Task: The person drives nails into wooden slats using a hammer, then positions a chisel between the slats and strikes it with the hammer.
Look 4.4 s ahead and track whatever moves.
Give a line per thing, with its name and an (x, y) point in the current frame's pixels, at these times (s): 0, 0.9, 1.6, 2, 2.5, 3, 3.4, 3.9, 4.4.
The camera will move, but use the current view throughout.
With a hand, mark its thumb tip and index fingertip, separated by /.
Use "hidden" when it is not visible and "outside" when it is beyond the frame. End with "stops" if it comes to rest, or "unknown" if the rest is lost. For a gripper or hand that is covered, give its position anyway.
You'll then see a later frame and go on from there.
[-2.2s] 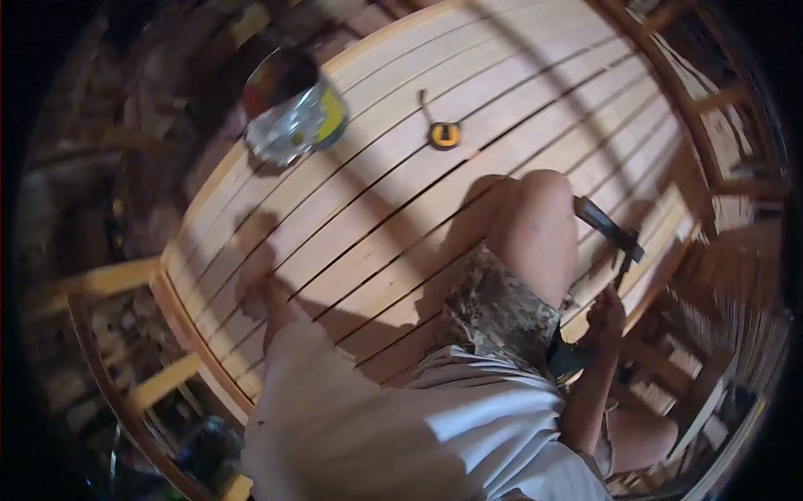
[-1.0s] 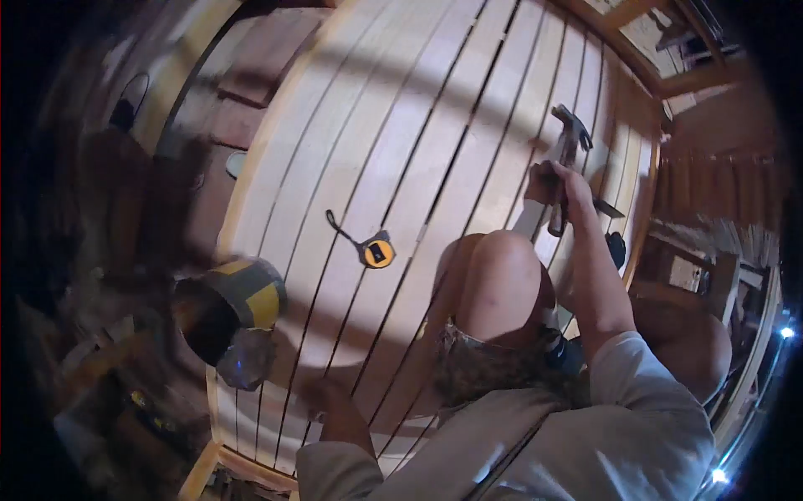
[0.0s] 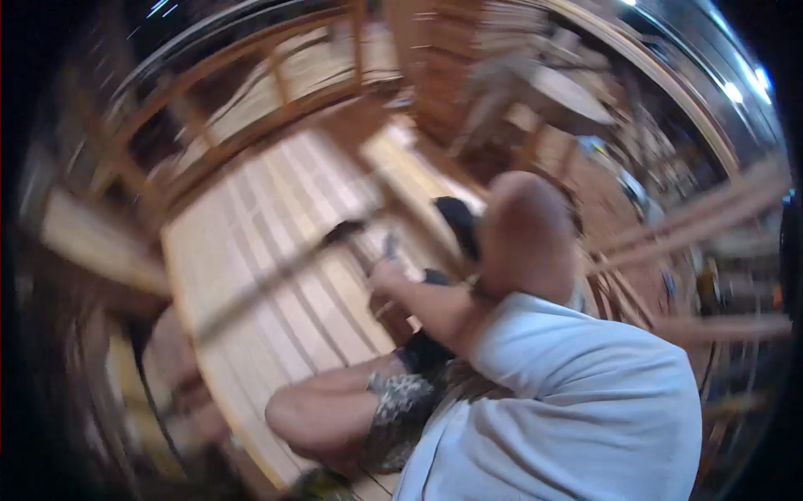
claw hammer with wooden handle: (358, 248) (353, 257) (362, 257) (358, 247) (369, 226) (352, 223) (352, 238) stops
chisel with dark handle: (390, 248) (376, 234) (378, 233) (381, 228) (379, 265) (298, 292) (217, 388) (220, 396) (230, 389)
left hand: (281, 394)/(274, 397) (331, 410)/(318, 414) (331, 382)/(325, 393) (344, 393)/(342, 403) (385, 290)/(375, 289) (313, 312)/(313, 316) (223, 385)/(226, 385) (222, 405)/(230, 404) (230, 389)/(239, 392)
right hand: (377, 276)/(383, 271) (372, 280)/(379, 267) (390, 276)/(386, 265) (379, 269)/(379, 268) (372, 251)/(379, 251) (362, 247)/(369, 244) (362, 259)/(371, 254) stops

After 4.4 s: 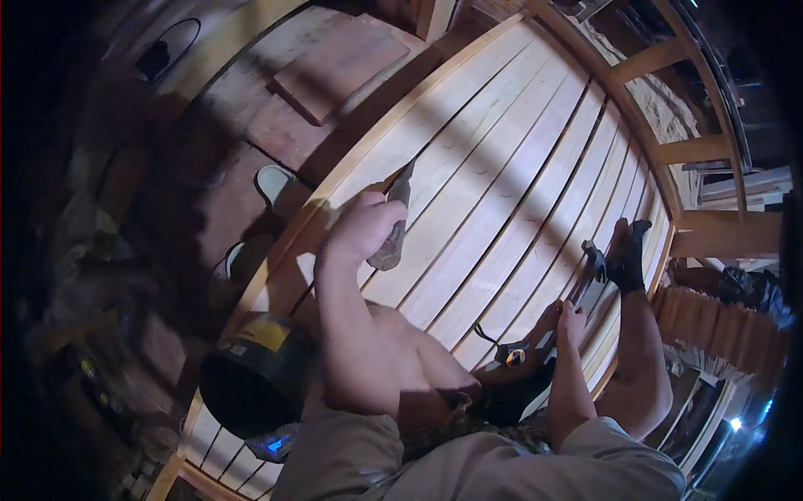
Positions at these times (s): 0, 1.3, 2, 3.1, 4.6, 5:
claw hammer with wooden handle: (582, 284) (460, 312) (464, 312) (504, 191) (547, 180) (484, 190)
chisel with dark handle: (397, 208) (410, 216) (411, 216) (400, 200) (402, 200) (402, 213)
left hand: (399, 211)/(394, 223) (425, 204)/(409, 224) (418, 202)/(411, 228) (404, 216)/(398, 233) (403, 214)/(399, 238) (407, 214)/(404, 233)
right hand: (567, 303)/(568, 306) (472, 369)/(470, 371) (476, 368)/(456, 355) (501, 231)/(494, 238) (516, 230)/(500, 235) (492, 223)/(489, 240)

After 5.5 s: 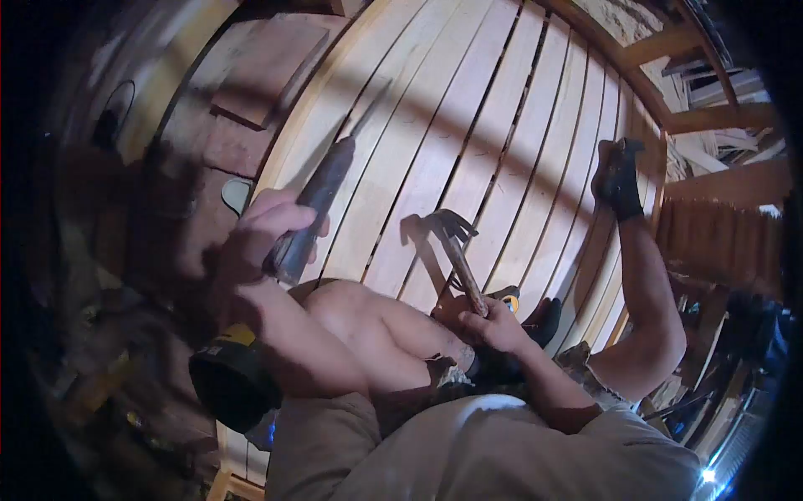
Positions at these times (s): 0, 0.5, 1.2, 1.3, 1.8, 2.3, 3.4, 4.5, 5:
claw hammer with wooden handle: (460, 266) (466, 262) (514, 160) (574, 110) (485, 104) (465, 110) (563, 290) (525, 296) (511, 289)
chisel with dark handle: (321, 190) (349, 195) (347, 129) (354, 126) (370, 133) (361, 121) (431, 142) (361, 183) (363, 183)
left hand: (303, 225)/(311, 222) (326, 191)/(336, 208) (335, 126)/(355, 118) (343, 120)/(364, 112) (340, 104)/(357, 89) (351, 104)/(374, 97) (459, 124)/(449, 125) (378, 214)/(361, 215) (395, 216)/(375, 225)
right hand: (461, 312)/(461, 308) (471, 315)/(472, 314) (549, 263)/(546, 244) (595, 231)/(585, 217) (568, 216)/(571, 199) (539, 183)/(545, 173) (553, 319)/(552, 326) (515, 304)/(510, 309) (498, 287)/(494, 295)

